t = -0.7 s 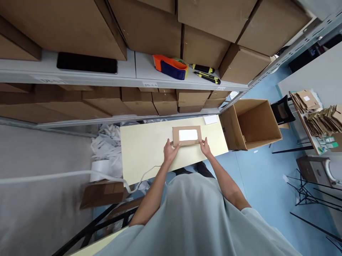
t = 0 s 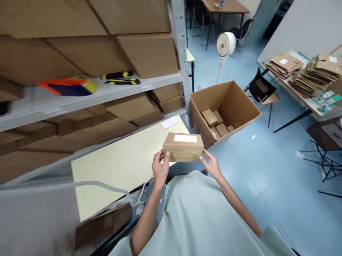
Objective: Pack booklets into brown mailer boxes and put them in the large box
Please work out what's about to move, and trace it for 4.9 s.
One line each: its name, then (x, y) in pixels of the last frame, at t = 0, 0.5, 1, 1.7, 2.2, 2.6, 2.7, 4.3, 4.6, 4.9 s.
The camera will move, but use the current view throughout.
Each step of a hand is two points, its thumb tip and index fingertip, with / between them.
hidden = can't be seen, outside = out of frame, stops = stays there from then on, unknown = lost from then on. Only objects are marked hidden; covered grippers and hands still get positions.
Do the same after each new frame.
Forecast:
small brown mailer box with white label: (183, 146) (230, 127) (240, 105) (230, 106) (229, 108) (225, 111) (225, 113) (224, 117) stops
left hand: (167, 151)/(165, 147) (218, 128)/(214, 125) (226, 110)/(229, 116) (226, 113)/(225, 115) (229, 113)/(227, 114) unknown
right hand: (200, 156)/(201, 149) (241, 141)/(240, 136) (244, 109)/(243, 104) (231, 104)/(231, 100) (229, 111)/(231, 104) (226, 115)/(227, 108) (226, 116)/(228, 110) (222, 121)/(224, 116) (225, 121)/(225, 118) (231, 121)/(231, 121)

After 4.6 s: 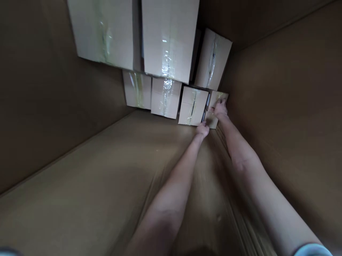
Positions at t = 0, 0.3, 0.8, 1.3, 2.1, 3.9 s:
right hand: (211, 109)/(219, 101) (212, 134)/(215, 130) (256, 246)/(264, 208) unknown

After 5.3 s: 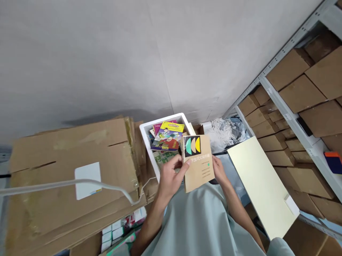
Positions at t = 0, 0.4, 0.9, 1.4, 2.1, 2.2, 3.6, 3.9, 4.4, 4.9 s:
tan booklet with green and yellow cover design: (198, 162) (250, 171) (296, 187) (314, 194) (309, 184) (308, 181) (305, 182) (308, 182) (303, 181) (312, 181)
left hand: (190, 160)/(181, 170) (248, 170)/(237, 170) (300, 186)/(285, 184) (316, 189)/(300, 186) (302, 171)/(301, 171) (301, 169)/(302, 171) (304, 173)/(293, 171) (302, 173)/(297, 171) (298, 177)/(293, 170) (305, 185)/(309, 183)
right hand: (209, 154)/(202, 159) (261, 172)/(251, 171) (311, 195)/(296, 186) (330, 209)/(315, 197) (317, 191)/(314, 187) (317, 190)/(314, 187) (320, 192)/(307, 193) (322, 195)/(311, 190) (312, 192)/(306, 190) (307, 181)/(304, 182)

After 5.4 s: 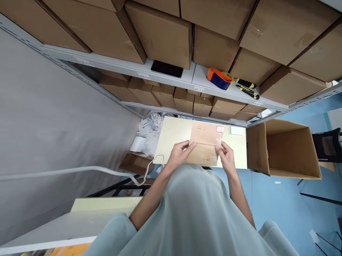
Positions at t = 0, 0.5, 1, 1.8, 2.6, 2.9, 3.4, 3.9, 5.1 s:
tan booklet with green and yellow cover design: (205, 143) (207, 136) (200, 148) (205, 148) (204, 151) (195, 152) (172, 134) (171, 128) (171, 125)
left hand: (196, 143)/(196, 146) (206, 150)/(208, 144) (191, 141)/(194, 144) (194, 153)/(193, 148) (190, 142)/(193, 141) (192, 139)/(194, 141) (163, 143)/(162, 132) (162, 138)/(164, 132) (157, 158)/(158, 157)
right hand: (215, 146)/(213, 142) (203, 147)/(201, 143) (215, 149)/(206, 148) (214, 152)/(209, 147) (204, 153)/(201, 154) (190, 156)/(188, 159) (179, 137)/(181, 133) (179, 131)/(181, 129) (153, 138)/(153, 137)

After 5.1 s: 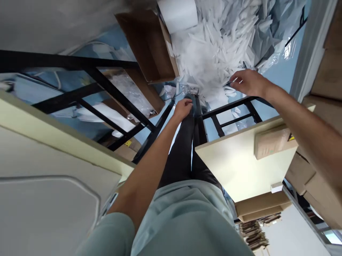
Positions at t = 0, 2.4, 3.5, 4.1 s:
white foam wrapping sheet on a roll: (187, 39) (193, 55) (211, 151) (231, 173)
right hand: (229, 86)/(230, 84) (222, 75)/(227, 81) outside/(300, 165) (267, 252)/(268, 212)

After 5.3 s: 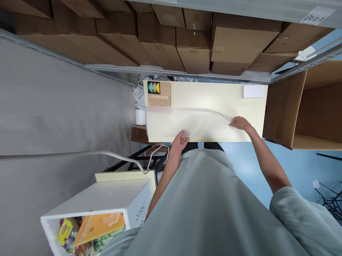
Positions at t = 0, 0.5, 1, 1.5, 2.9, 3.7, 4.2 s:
tan booklet with green and yellow cover design: (159, 94) (159, 94) (159, 94) (159, 94) (157, 92) (163, 81) (242, 125)
white foam wrapping sheet on a roll: (190, 124) (191, 124) (194, 125) (198, 125) (204, 120) stops
left hand: (185, 130)/(182, 131) (188, 124)/(188, 124) (189, 125)/(192, 124) (192, 125)/(195, 125) (149, 103)/(148, 98) (156, 90)/(153, 86) (239, 122)/(234, 121)
right hand: (230, 126)/(232, 125) (236, 113)/(237, 114) (245, 114)/(242, 117) (259, 118)/(257, 120) (162, 109)/(162, 108) (199, 130)/(199, 122) (249, 134)/(246, 128)

